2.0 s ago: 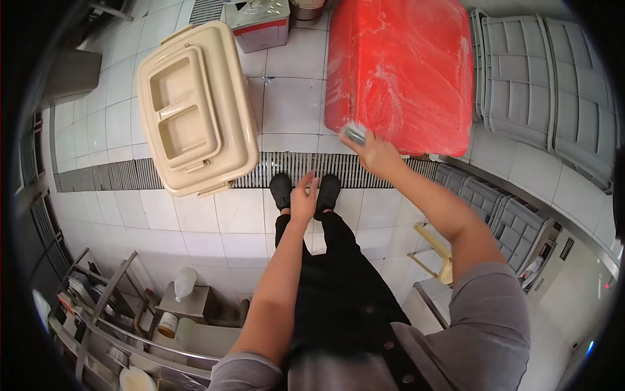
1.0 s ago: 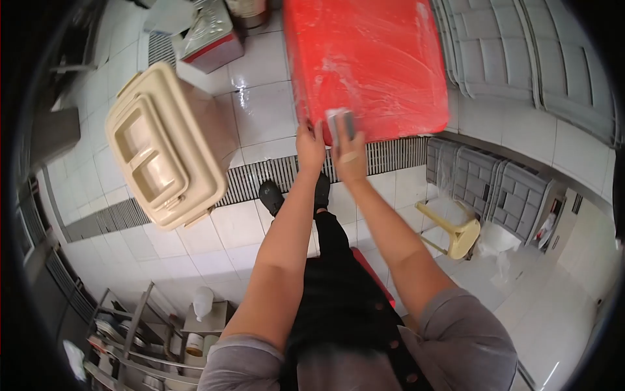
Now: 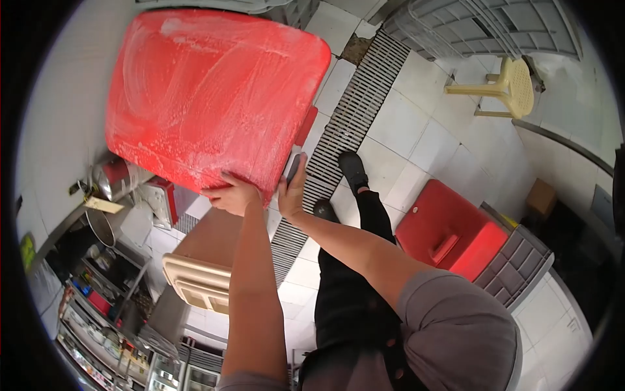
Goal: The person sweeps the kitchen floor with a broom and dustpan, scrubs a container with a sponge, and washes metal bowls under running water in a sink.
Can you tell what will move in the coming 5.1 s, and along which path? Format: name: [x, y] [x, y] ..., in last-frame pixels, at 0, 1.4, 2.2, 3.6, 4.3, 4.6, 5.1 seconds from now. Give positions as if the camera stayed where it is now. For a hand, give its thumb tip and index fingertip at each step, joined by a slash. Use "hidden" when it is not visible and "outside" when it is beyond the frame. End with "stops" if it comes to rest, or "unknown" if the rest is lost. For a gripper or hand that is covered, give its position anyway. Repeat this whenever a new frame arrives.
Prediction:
teal and white scrub brush: [292, 166] [221, 96] [158, 193] [230, 219] [246, 208] [314, 326] outside
left hand: [222, 171]/[202, 193] [221, 170]/[196, 191] [223, 174]/[197, 201] [406, 284]/[406, 282] [463, 289]/[466, 283] [458, 307]/[459, 301] [481, 347]/[478, 344]
right hand: [284, 178]/[304, 157] [246, 107]/[211, 97] [178, 190]/[153, 186] [236, 217]/[229, 210] [265, 188]/[217, 201] [315, 318]/[297, 312] outside/[346, 386]

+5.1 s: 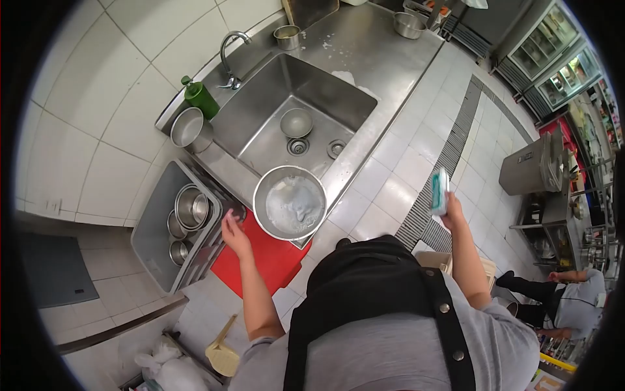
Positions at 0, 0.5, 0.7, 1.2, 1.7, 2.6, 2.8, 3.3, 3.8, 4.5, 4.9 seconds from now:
teal and white scrub brush: [439, 192] [412, 98] [400, 77] [392, 66] stops
large steel bowl of suds: [289, 202] [289, 203] [289, 182] [321, 58] [337, 41] stops
medium steel bowl: [408, 24] [408, 24] [408, 24] [408, 24] [411, 32] [286, 82] [283, 91] [276, 118] [277, 82] [280, 98] [275, 97]
left hand: [232, 216]/[235, 212] [260, 211]/[259, 209] [258, 196]/[258, 192] [305, 71]/[304, 68] [328, 46]/[327, 51] [246, 83]/[223, 93] [254, 115]/[247, 128] [267, 131]/[257, 141] [268, 73]/[264, 69] [284, 111]/[269, 113] [267, 110]/[247, 104]
right hand: [447, 191]/[438, 193] [420, 102]/[410, 99] [405, 82]/[399, 80] [404, 47]/[404, 48] [414, 40]/[413, 41] [304, 68]/[307, 71] [298, 83]/[300, 84] [277, 98]/[276, 99] [276, 73]/[275, 72] [288, 102]/[280, 97] [284, 105]/[282, 107]

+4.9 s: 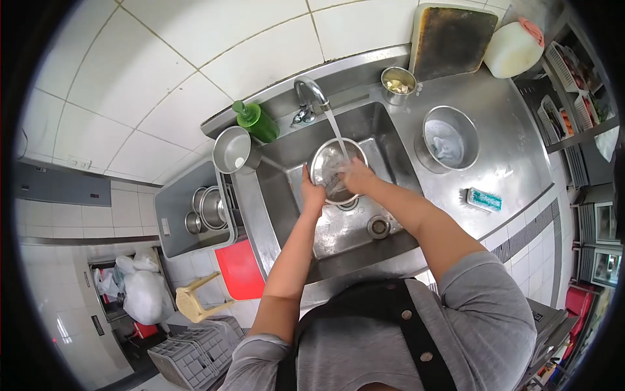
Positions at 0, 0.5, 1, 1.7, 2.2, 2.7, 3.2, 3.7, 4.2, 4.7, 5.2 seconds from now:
medium steel bowl: [338, 170] [359, 139] [348, 160] [359, 175] [343, 168] [349, 180] [347, 167] [351, 165] [347, 186] [354, 188] [361, 167]
small steel bowl: [358, 180] [358, 180] [358, 180] [358, 180] [358, 180] [358, 180] [358, 180] [358, 180] [358, 180] [358, 180] [325, 231]
left hand: [320, 183]/[303, 161] [339, 137]/[363, 120] [326, 150]/[332, 130] [349, 189]/[354, 187] [339, 181]/[339, 179] [345, 193]/[349, 192] [345, 183]/[345, 178] [343, 181]/[347, 180] [342, 207]/[341, 202] [349, 214]/[343, 208] [353, 191]/[348, 185]
right hand: [344, 181]/[342, 177] [366, 201]/[364, 186] [365, 161]/[372, 136] [403, 224]/[402, 206] [407, 239]/[413, 240] [410, 240]/[413, 241] [411, 242]/[414, 243] [412, 242]/[416, 243] [384, 211]/[387, 206] [360, 186]/[356, 184] [336, 205]/[339, 200]

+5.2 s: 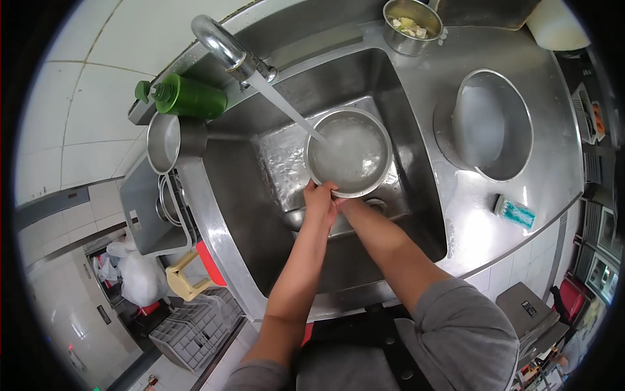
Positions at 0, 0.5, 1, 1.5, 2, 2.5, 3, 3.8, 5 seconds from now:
medium steel bowl: [348, 152] [323, 142] [265, 177] [294, 172] [338, 150] [336, 156] [332, 158] [330, 168] [324, 178]
small steel bowl: [305, 219] [331, 190] [324, 172] [348, 167] [345, 207] [328, 228] [369, 182] [367, 153] [347, 159]
left hand: [335, 185]/[329, 173] [314, 178]/[309, 170] [269, 212]/[264, 204] [293, 207]/[290, 199] [329, 179]/[327, 174] [327, 183]/[324, 174] [323, 185]/[318, 173] [321, 196]/[315, 184] [315, 204]/[311, 191]
right hand: [320, 185]/[324, 176] [342, 180]/[347, 164] [326, 146]/[320, 141] [366, 173]/[368, 164] [362, 213]/[362, 208] [335, 233]/[336, 236] [388, 183]/[389, 172] [373, 171]/[374, 166] [391, 285]/[392, 266]

